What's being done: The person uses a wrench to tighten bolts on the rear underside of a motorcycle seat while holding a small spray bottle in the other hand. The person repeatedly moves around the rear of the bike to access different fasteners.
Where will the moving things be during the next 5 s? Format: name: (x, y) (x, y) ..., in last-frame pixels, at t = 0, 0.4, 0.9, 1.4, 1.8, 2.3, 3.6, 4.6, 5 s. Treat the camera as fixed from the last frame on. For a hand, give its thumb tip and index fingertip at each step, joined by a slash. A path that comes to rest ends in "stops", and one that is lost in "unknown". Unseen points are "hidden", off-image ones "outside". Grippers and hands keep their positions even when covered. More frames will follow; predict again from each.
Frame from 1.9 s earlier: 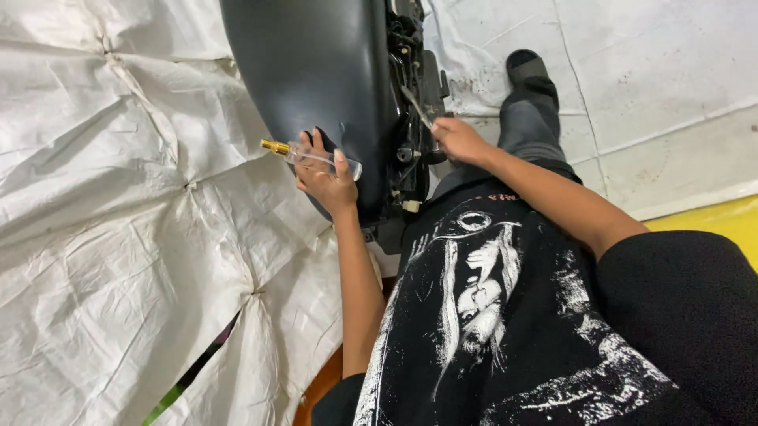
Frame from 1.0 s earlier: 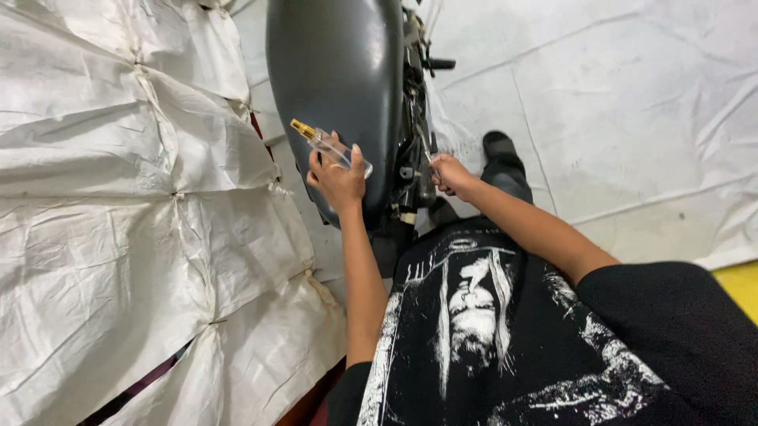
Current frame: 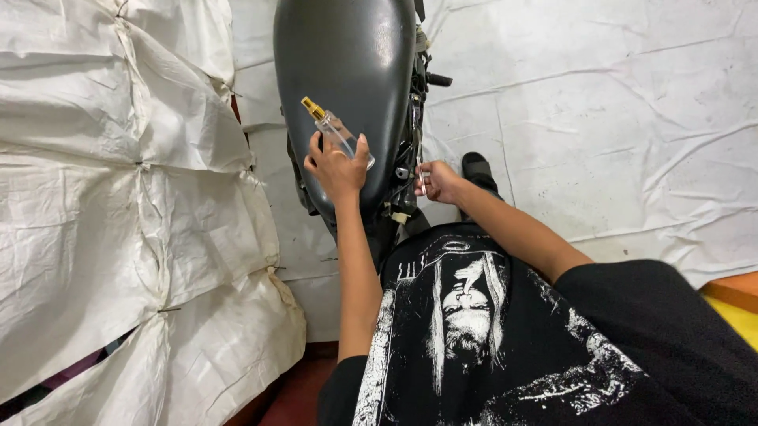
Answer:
slim metal wrench-like tool: (423, 178) (425, 176) (424, 160) (422, 158) (420, 161) (418, 156) (416, 122) (421, 116) (424, 107)
left hand: (365, 137)/(337, 135) (366, 138)/(338, 135) (366, 139)/(334, 133) (364, 139)/(336, 131) (362, 140)/(338, 126) (362, 140)/(336, 127) (361, 136)/(337, 116) stops
right hand: (421, 165)/(418, 171) (424, 169)/(418, 173) (427, 166)/(421, 147) (429, 165)/(424, 143) (421, 166)/(420, 146) (417, 158)/(420, 139) (417, 125)/(420, 109) (425, 119)/(424, 104) (428, 113)/(423, 96)

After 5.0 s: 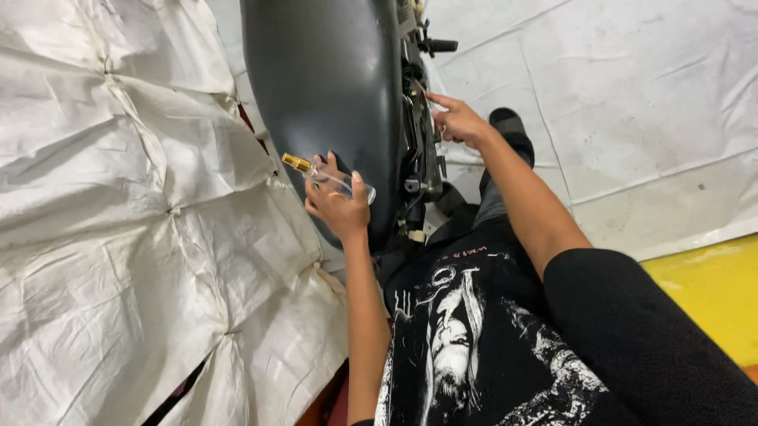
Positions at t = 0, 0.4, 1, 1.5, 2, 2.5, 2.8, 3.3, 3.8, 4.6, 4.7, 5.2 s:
clear spray bottle with gold nozzle: (329, 178) (328, 177) (336, 171) (336, 172) (334, 172) (330, 174) (338, 173) (346, 176) stops
slim metal wrench-like tool: (430, 106) (437, 108) (438, 141) (445, 159) (447, 163) (441, 155) (444, 140) (440, 141) (442, 123) (445, 128) (448, 114) (443, 116)
left hand: (361, 175)/(332, 154) (355, 174)/(331, 152) (369, 165)/(337, 149) (365, 168)/(345, 149) (363, 167)/(341, 150) (360, 169)/(338, 150) (368, 172)/(341, 152) (377, 169)/(345, 149) (379, 165)/(347, 142) (379, 164)/(349, 141) (376, 165)/(348, 143) (376, 167)/(349, 148)
right hand: (435, 113)/(427, 93) (443, 113)/(433, 94) (449, 152)/(439, 133) (458, 174)/(446, 152) (462, 175)/(446, 159) (465, 163)/(445, 148) (461, 150)/(447, 138) (449, 136)/(455, 138) (456, 117)/(453, 118) (462, 131)/(455, 132) (462, 126)/(465, 127) (457, 133)/(459, 131)

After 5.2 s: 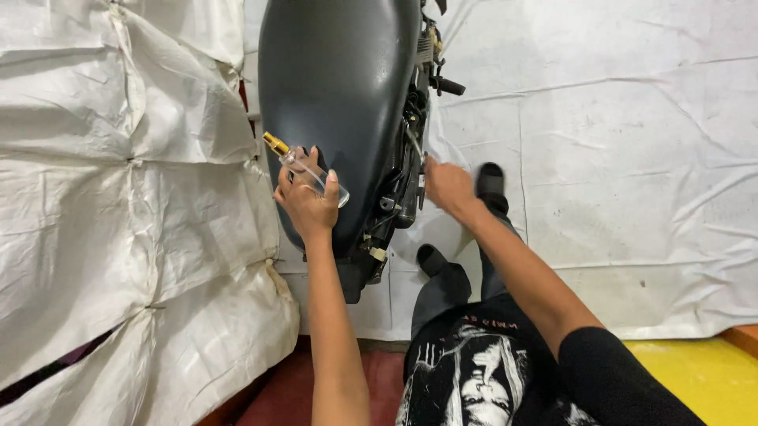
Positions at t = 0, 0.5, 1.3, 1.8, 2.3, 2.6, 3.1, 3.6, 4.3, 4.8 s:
slim metal wrench-like tool: (418, 149) (415, 154) (411, 155) (408, 162) (408, 152) (407, 155) (405, 164) (404, 165) (403, 164) (411, 151)
right hand: (427, 168)/(430, 167) (420, 173)/(417, 152) (413, 173)/(412, 155) (410, 185)/(409, 167) (407, 174)/(409, 155) (406, 178)/(409, 159) (404, 188)/(406, 170) (397, 187)/(403, 169) (396, 191)/(406, 167) (407, 174)/(409, 152)

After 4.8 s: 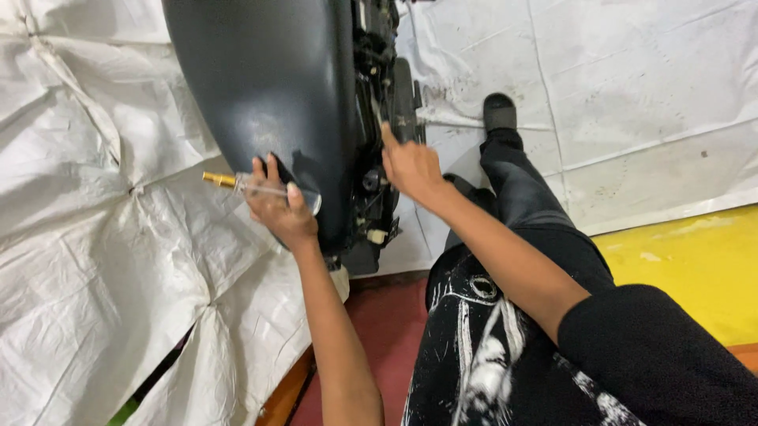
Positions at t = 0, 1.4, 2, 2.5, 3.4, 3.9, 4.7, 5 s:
slim metal wrench-like tool: (384, 123) (377, 112) (372, 138) (384, 113) (382, 104) (378, 112) (393, 131) (393, 137)
left hand: (297, 185)/(271, 156) (295, 188)/(271, 159) (293, 186)/(270, 157) (295, 192)/(275, 164) (298, 191)/(276, 161) (295, 186)/(274, 157) (289, 188)/(277, 163) (296, 184)/(268, 173)
right hand: (386, 152)/(383, 124) (387, 139)/(379, 109) (386, 159)/(369, 134) (398, 137)/(388, 104) (398, 116)/(392, 130) (393, 128)/(387, 139) (408, 135)/(406, 144) (406, 151)/(404, 159)

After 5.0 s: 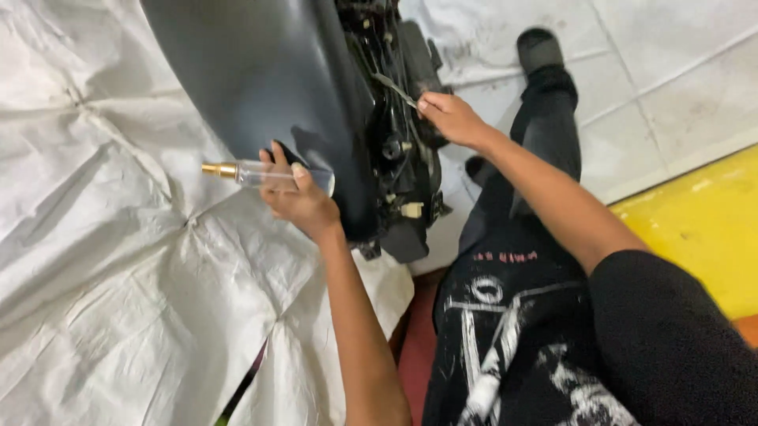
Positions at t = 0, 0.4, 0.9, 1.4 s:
slim metal wrench-like tool: (403, 95) (405, 97) (407, 108) (409, 110)
left hand: (295, 163)/(270, 162) (292, 168)/(265, 147) (295, 165)/(263, 147) (295, 173)/(263, 154)
right hand: (421, 106)/(422, 117) (417, 101)/(418, 114) (418, 112)/(427, 128) (415, 120)/(426, 130)

